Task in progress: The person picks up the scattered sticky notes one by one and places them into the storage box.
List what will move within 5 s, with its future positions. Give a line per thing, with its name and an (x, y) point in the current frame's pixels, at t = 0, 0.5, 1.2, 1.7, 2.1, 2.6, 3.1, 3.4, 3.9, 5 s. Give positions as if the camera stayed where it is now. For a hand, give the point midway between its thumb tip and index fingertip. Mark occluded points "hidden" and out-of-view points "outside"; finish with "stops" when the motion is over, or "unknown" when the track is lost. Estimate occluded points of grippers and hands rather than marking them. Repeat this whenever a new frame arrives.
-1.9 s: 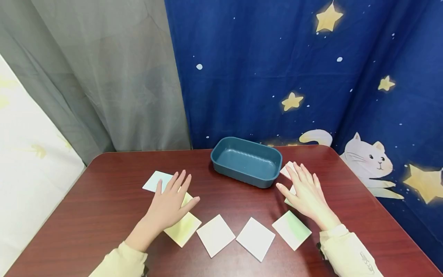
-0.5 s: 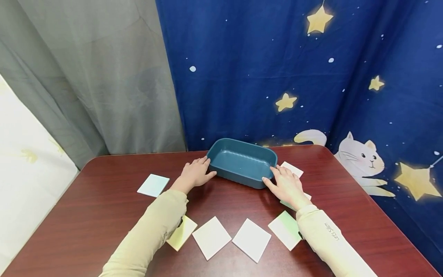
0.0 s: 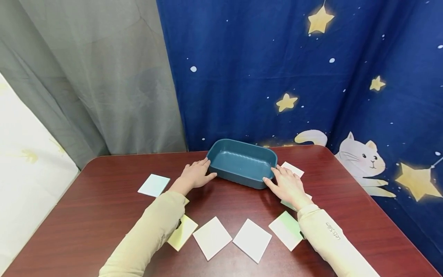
teal plastic storage box: (242, 164) (240, 165) (237, 167) (235, 170) (234, 172) stops
left hand: (209, 168) (207, 174) (205, 181) (204, 189) (203, 193) (202, 196) (203, 189) (202, 178) (202, 178) unknown

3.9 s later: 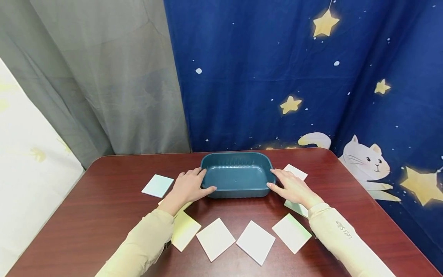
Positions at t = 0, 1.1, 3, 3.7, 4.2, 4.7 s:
right hand: (266, 178) (276, 172) (286, 168) (280, 170) stops

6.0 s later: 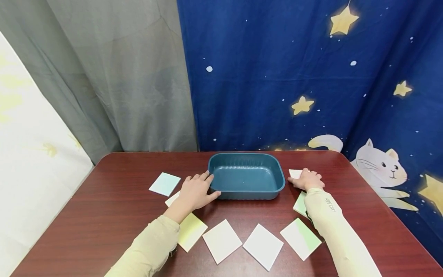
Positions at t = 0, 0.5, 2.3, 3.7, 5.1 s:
pale pink sticky note pad: (301, 177) (300, 176) (297, 167) (259, 173) (259, 184)
right hand: (294, 177) (293, 176) (290, 163) (252, 170) (253, 176)

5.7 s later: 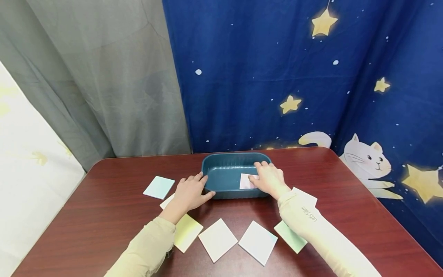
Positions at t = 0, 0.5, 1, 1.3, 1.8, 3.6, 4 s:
right hand: (248, 171) (258, 165) (276, 157) (285, 159) (296, 178) (292, 200) (292, 199)

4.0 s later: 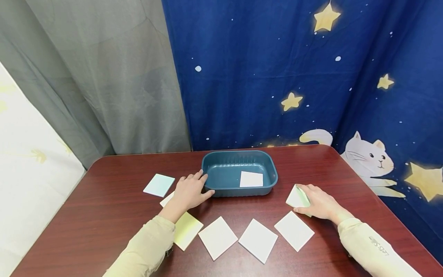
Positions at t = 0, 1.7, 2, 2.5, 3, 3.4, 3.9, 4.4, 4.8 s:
pale green sticky note pad: (301, 200) (299, 177) (293, 167) (278, 161) (262, 162) (253, 166) (250, 172) (250, 176) (251, 176)
right hand: (293, 198) (290, 175) (283, 166) (270, 160) (255, 162) (246, 166) (242, 173) (242, 177) (243, 177)

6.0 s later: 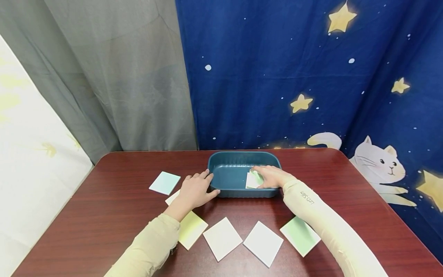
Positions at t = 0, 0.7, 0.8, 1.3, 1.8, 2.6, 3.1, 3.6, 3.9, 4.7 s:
pale green sticky note pad: (300, 235) (300, 235) (300, 235) (300, 235) (300, 235) (300, 235) (300, 235) (302, 236) (303, 237) (307, 243)
right hand: (249, 181) (251, 175) (252, 174) (264, 170) (278, 186) (295, 230) (292, 238) (290, 237) (290, 238) (293, 244)

